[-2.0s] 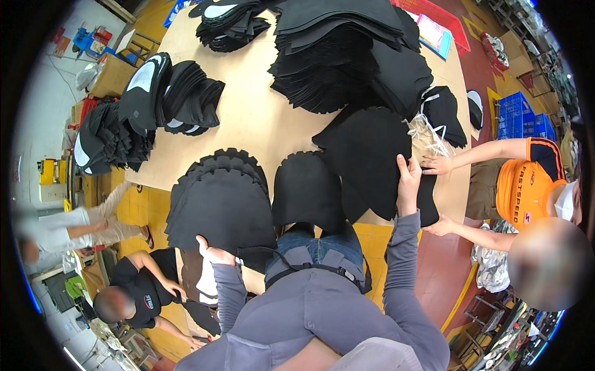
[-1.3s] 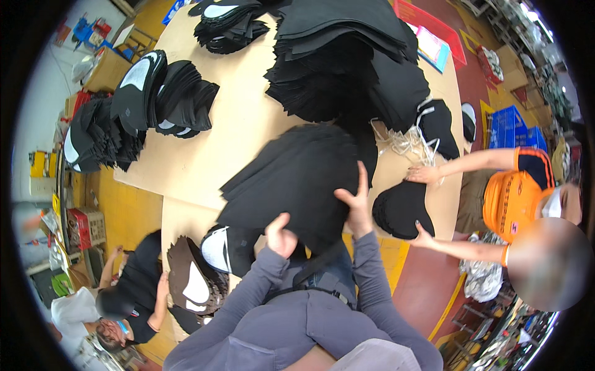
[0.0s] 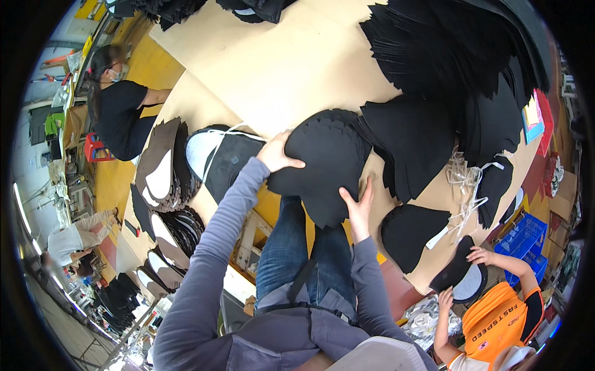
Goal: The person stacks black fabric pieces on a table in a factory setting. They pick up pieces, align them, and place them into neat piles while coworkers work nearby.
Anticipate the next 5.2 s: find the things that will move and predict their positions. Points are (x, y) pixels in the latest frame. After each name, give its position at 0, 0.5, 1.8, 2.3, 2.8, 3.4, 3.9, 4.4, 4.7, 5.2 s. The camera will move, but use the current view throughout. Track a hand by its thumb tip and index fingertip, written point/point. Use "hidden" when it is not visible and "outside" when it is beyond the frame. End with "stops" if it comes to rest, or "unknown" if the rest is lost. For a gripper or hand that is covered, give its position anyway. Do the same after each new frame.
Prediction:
stack of black fabric pieces with grey patches: (321, 165) (314, 140) (328, 172) (326, 163) (304, 169) (314, 165) (331, 202) (342, 198) (337, 201) (337, 191)
left hand: (302, 165)/(293, 132) (291, 135)/(286, 113) (317, 177)/(304, 159) (314, 188)/(297, 144) (308, 193)/(289, 151) (314, 187)/(295, 155) (273, 215)/(273, 182) (323, 183)/(325, 170) (323, 182)/(324, 169) (313, 147)/(334, 121)
right hand: (345, 189)/(370, 178) (328, 169)/(348, 150) (407, 185)/(382, 153) (385, 170)/(402, 148) (287, 201)/(328, 155) (335, 171)/(352, 137) (370, 192)/(371, 174) (356, 205)/(370, 199) (355, 205)/(371, 190) (351, 210)/(354, 200)

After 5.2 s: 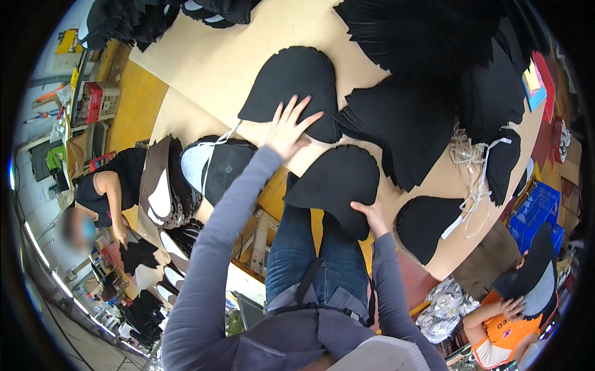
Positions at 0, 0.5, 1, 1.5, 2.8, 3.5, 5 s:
stack of black fabric pieces with grey patches: (337, 185) (337, 185) (337, 173) (332, 199) (331, 195) (333, 181) (330, 165)
left hand: (305, 144)/(321, 114) (288, 130)/(305, 113) (312, 167)/(298, 145) (308, 206)/(315, 170) (313, 208)/(303, 160) (315, 186)/(313, 158) (318, 218)/(310, 182)
right hand: (353, 203)/(356, 192) (370, 191)/(361, 191) (349, 199)/(358, 185) (350, 209)/(364, 185) (345, 208)/(384, 175) (354, 182)/(364, 162) (364, 165)/(360, 153)

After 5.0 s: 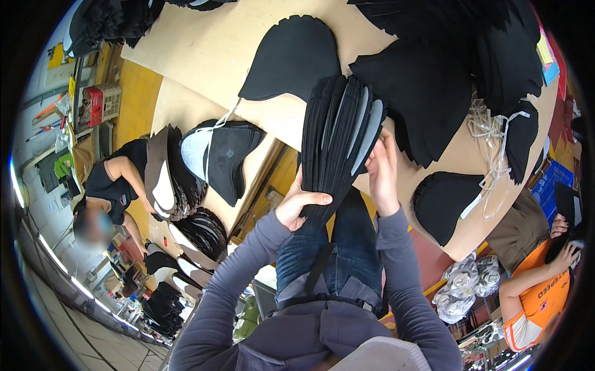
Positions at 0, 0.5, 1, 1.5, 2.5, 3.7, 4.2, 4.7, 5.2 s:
left hand: (328, 201)/(318, 161) (321, 195)/(321, 169) (319, 192)/(327, 173) (323, 192)/(323, 168) (329, 195)/(318, 161) (316, 194)/(322, 163) (309, 198)/(320, 162) (321, 188)/(320, 159) (318, 185)/(320, 161)
right hand: (376, 139)/(371, 126) (361, 152)/(367, 140) (367, 158)/(360, 142) (344, 148)/(359, 161) (355, 148)/(356, 139) (347, 147)/(352, 139) (345, 148)/(347, 139) (337, 145)/(347, 138) (336, 147)/(343, 137)

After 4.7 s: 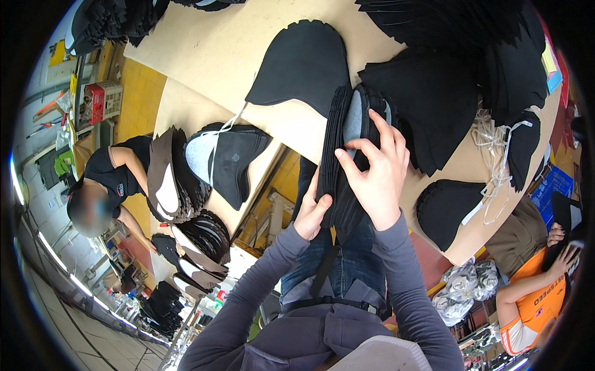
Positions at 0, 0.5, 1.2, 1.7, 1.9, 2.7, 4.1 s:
stack of black fabric pieces with grey patches: (351, 148) (352, 150) (369, 153) (391, 197) (362, 155) (345, 182) (339, 158)
thin stack of black fabric pieces: hidden hidden (307, 128) (308, 63) (284, 28) stops
left hand: (329, 196)/(327, 165) (326, 192)/(327, 167) (296, 165)/(289, 141) (276, 82)/(270, 53) (325, 154)/(329, 136) (309, 188)/(321, 160) (321, 168)/(312, 139)
right hand: (346, 154)/(356, 148) (346, 156)/(353, 146) (360, 176)/(398, 147) (380, 219)/(417, 206) (339, 178)/(374, 164) (369, 194)/(388, 176) (363, 178)/(372, 167)

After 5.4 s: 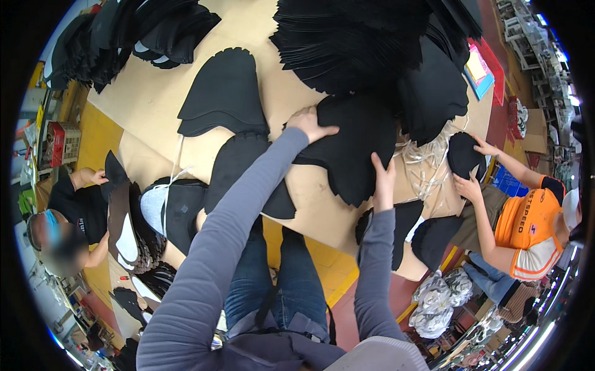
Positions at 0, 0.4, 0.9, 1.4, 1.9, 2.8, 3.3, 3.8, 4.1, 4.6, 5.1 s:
stack of large black fabric pieces: (353, 147) (345, 149) (348, 168) (337, 187) (342, 169) (363, 165) (358, 153) (364, 163) (347, 156) (360, 166) (344, 149)
left hand: (332, 126)/(311, 104) (327, 142)/(308, 119) (316, 171)/(310, 135) (295, 181)/(309, 166) (330, 197)/(318, 147) (341, 197)/(333, 157) (338, 182)/(324, 148) (298, 182)/(284, 127) (321, 150)/(326, 113) (331, 174)/(353, 127) (331, 148)/(319, 111)
right hand: (374, 153)/(380, 147) (365, 166)/(369, 159) (355, 201)/(375, 183) (378, 218)/(396, 193) (389, 172)/(371, 152) (336, 202)/(365, 157) (368, 195)/(407, 194) (386, 206)/(399, 178) (362, 192)/(385, 178) (356, 196)/(402, 172) (357, 157)/(380, 138)

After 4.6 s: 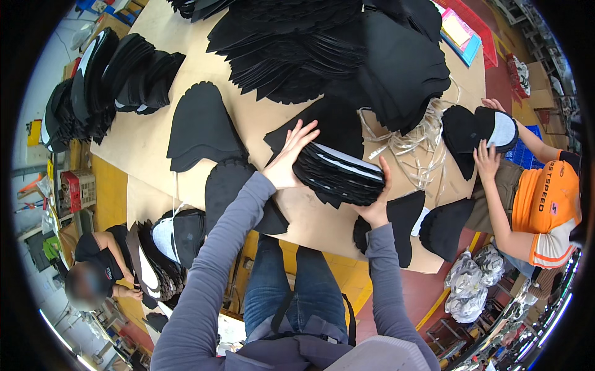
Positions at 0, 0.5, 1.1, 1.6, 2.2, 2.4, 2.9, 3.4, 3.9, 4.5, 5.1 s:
stack of large black fabric pieces: (338, 172) (322, 156) (331, 184) (327, 179) (313, 200) (326, 208) (307, 173) (301, 168) (304, 182) (310, 191) (295, 194)
left hand: (313, 184)/(323, 133) (311, 158)/(294, 123) (311, 194)/(305, 165) (308, 183)/(304, 132) (284, 187)/(276, 156) (296, 205)/(285, 170) (303, 176)/(286, 159) (304, 187)/(288, 156) (276, 208)/(263, 165) (266, 210)/(266, 181) (281, 228)/(282, 206)
right hand: (346, 201)/(388, 168) (338, 161)/(362, 136) (340, 201)/(373, 172) (335, 202)/(375, 169) (412, 208)/(399, 166) (418, 194)/(394, 153) (422, 202)/(445, 192) (308, 203)/(316, 138) (387, 187)/(386, 167) (351, 219)/(361, 189) (331, 212)/(333, 191)

